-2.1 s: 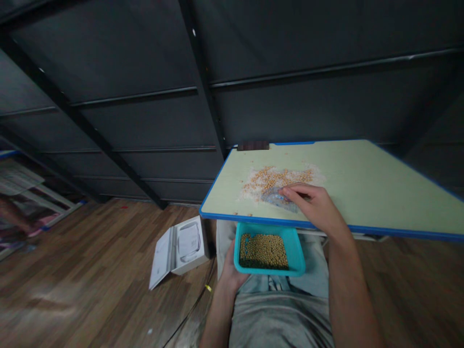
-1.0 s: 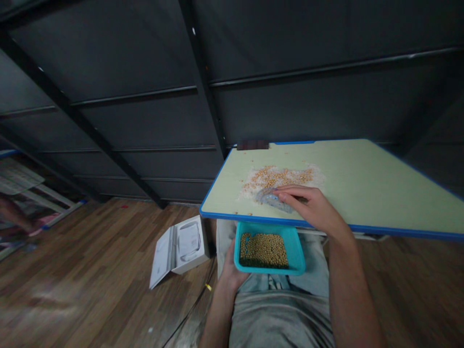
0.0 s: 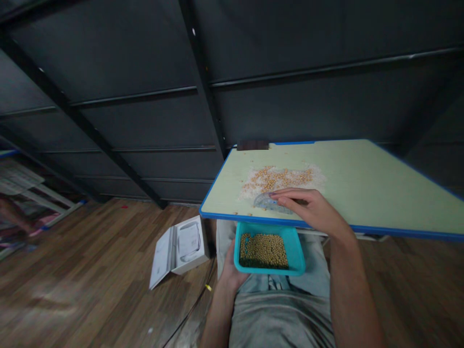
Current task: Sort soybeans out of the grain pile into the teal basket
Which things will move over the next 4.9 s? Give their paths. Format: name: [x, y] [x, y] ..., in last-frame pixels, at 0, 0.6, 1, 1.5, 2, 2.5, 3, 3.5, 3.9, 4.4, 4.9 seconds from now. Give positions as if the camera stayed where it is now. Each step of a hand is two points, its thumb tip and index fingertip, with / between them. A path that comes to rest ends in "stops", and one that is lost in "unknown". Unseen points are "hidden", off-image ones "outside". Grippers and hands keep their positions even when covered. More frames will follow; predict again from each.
right hand: [279, 201]/[270, 201] [280, 198]/[274, 201] [282, 195]/[277, 199] stops

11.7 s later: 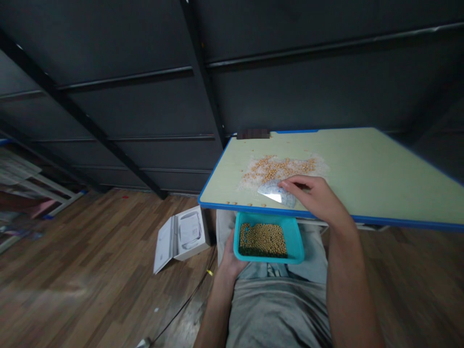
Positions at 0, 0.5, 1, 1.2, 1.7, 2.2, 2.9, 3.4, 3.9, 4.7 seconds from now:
teal plastic basket: [269, 238] [268, 237] [268, 237] [268, 238] [269, 238] [268, 238] [268, 237] [268, 237] [268, 238] [253, 236]
clear plastic protractor: [277, 192] [277, 192] [279, 187] [253, 186] [250, 191] [250, 194] [250, 196] [251, 197] [250, 196] [246, 194]
left hand: [248, 227]/[254, 224] [246, 229]/[252, 226] [248, 229]/[255, 224] [245, 226]/[253, 223] [244, 225]/[254, 223] [243, 225]/[252, 223] [244, 225]/[251, 223] [244, 224]/[253, 223] [244, 227]/[251, 224] [236, 225]/[244, 216]
right hand: [282, 185]/[278, 190] [282, 186]/[277, 189] [285, 183]/[274, 182] [268, 184]/[256, 183] [259, 188]/[250, 186] [258, 190]/[246, 190] [258, 191]/[247, 192] [259, 192]/[248, 192] [258, 193]/[247, 193] [257, 192]/[243, 187]

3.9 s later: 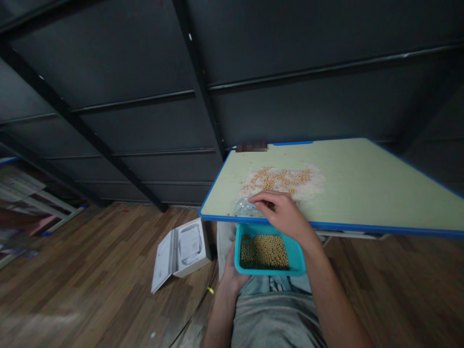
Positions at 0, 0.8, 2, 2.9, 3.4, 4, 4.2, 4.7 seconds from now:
teal plastic basket: [270, 249] [255, 248] [262, 250] [269, 249] stops
left hand: [246, 239]/[253, 236] [238, 237]/[245, 228] [240, 239]/[246, 230] [245, 234]/[253, 233] stops

